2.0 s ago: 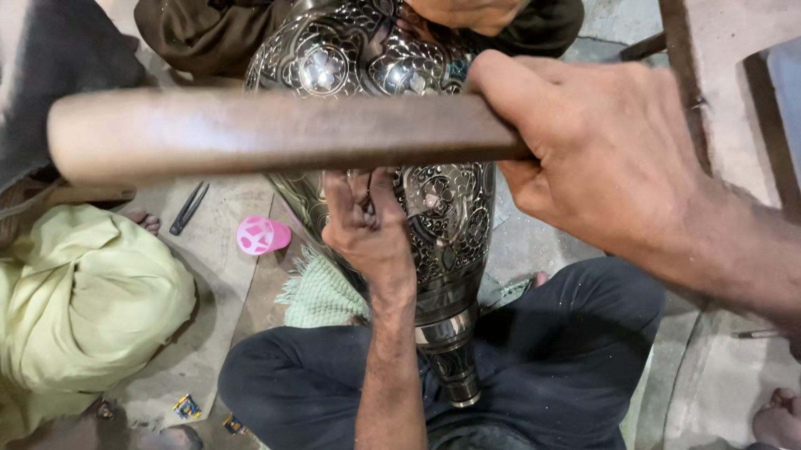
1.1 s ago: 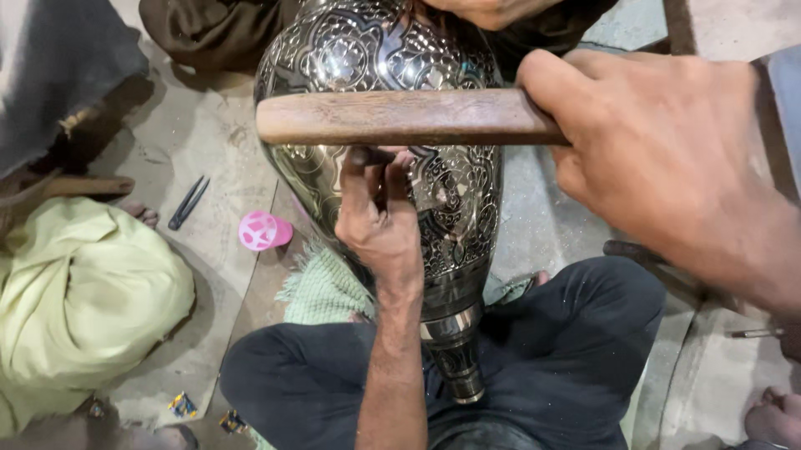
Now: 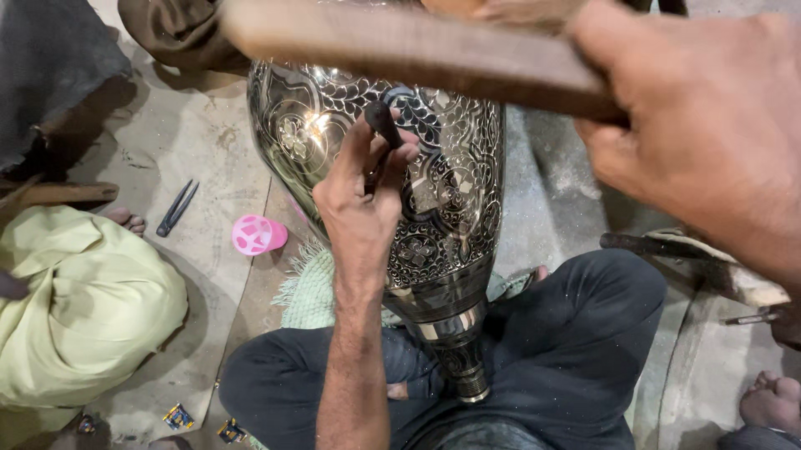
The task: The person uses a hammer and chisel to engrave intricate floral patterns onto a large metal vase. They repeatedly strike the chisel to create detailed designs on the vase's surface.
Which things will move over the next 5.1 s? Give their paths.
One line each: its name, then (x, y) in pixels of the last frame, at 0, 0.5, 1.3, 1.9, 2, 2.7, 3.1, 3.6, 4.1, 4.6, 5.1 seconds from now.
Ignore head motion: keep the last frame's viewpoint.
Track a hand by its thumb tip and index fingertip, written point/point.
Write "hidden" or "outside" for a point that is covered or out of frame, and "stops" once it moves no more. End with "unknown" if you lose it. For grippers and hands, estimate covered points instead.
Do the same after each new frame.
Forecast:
wooden mallet stick: (438, 56) (473, 81) (437, 113) (371, 68) (425, 115) (456, 65) (539, 64) (425, 96) (458, 100) (493, 104) (358, 114)
metal chisel: (386, 127) (387, 143) (386, 168) (387, 142) (384, 171) (411, 132) (406, 140) (405, 142) (410, 136) (370, 141) (374, 176)
left hand: (394, 151)/(388, 111) (403, 157)/(378, 118) (392, 157)/(380, 127) (386, 156)/(394, 145) (391, 156)/(394, 135) (402, 154)/(406, 114) (401, 158)/(401, 135) (402, 155)/(402, 126) (402, 158)/(401, 121) (393, 142)/(365, 115) (386, 148)/(354, 130)
right hand: (591, 120)/(591, 73) (591, 141)/(594, 93) (565, 104)/(565, 79) (567, 117)/(557, 98) (565, 112)/(561, 93) (586, 143)/(592, 92) (568, 139)/(534, 51) (567, 142)/(517, 75) (571, 140)/(511, 59) (600, 150)/(542, 76) (537, 131)/(469, 50)

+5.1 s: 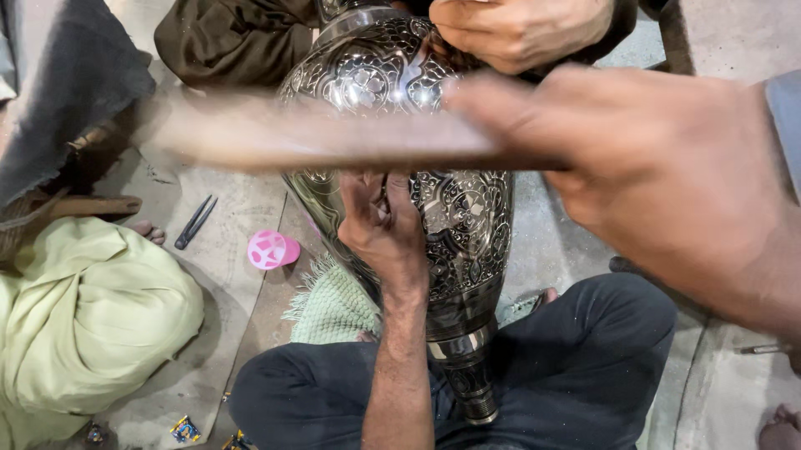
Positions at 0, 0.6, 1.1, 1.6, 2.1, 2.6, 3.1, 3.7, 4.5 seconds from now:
wooden mallet stick: (369, 140) (341, 151) (324, 150) (349, 145) (391, 134) (612, 194) (534, 225) (582, 179) (549, 183)
metal chisel: (382, 194) (385, 205) (384, 201) (386, 196) (373, 187) (287, 183) (373, 128) (394, 136) (395, 144)
large engraved metal vase: (417, 194) (417, 194) (417, 194) (417, 194) (417, 194) (400, 211) (400, 189) stops
left hand: (393, 168)/(363, 151) (386, 174)/(361, 158) (387, 176)/(368, 157) (393, 176)/(354, 153) (375, 174)/(352, 150) (311, 196)/(280, 164) (382, 167)/(370, 109) (390, 171)/(393, 116) (389, 169)/(390, 125)
right hand: (532, 156)/(469, 85) (504, 137)/(431, 99) (513, 137)/(440, 106) (500, 127)/(425, 85) (510, 132)/(457, 95) (451, 254)/(471, 230) (540, 301)/(560, 277) (555, 259)/(578, 218) (576, 263)/(596, 225)

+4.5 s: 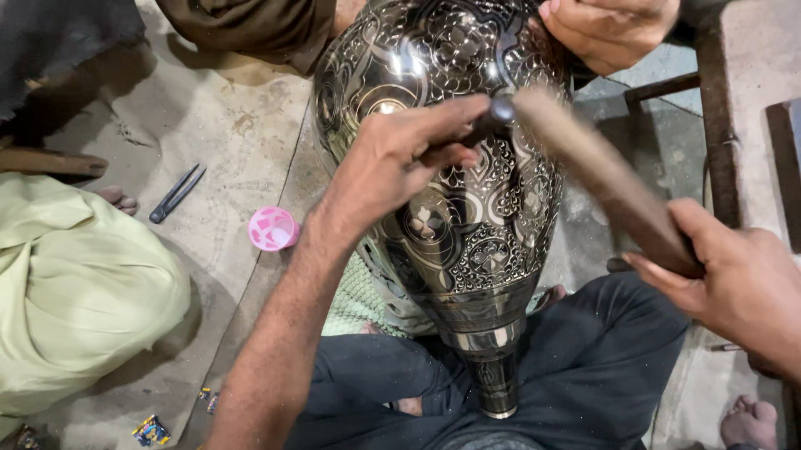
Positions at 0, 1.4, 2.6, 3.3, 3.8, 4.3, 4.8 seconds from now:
wooden mallet stick: (609, 184) (581, 114) (609, 140) (650, 124) (569, 121) (573, 137) (568, 117)
metal chisel: (486, 125) (495, 137) (490, 137) (495, 143) (494, 147) (494, 148) (463, 138)
left hand: (470, 151)/(488, 103) (436, 150)/(496, 116) (458, 153)/(497, 112) (471, 167)/(498, 117) (441, 157)/(498, 125) (457, 164)/(501, 123) (444, 150)/(459, 114)
right hand: (633, 263)/(655, 228) (612, 206)/(646, 188) (606, 243)/(636, 220) (608, 218)/(636, 189) (602, 214)/(634, 186) (604, 200)/(625, 175) (631, 199)/(647, 162)

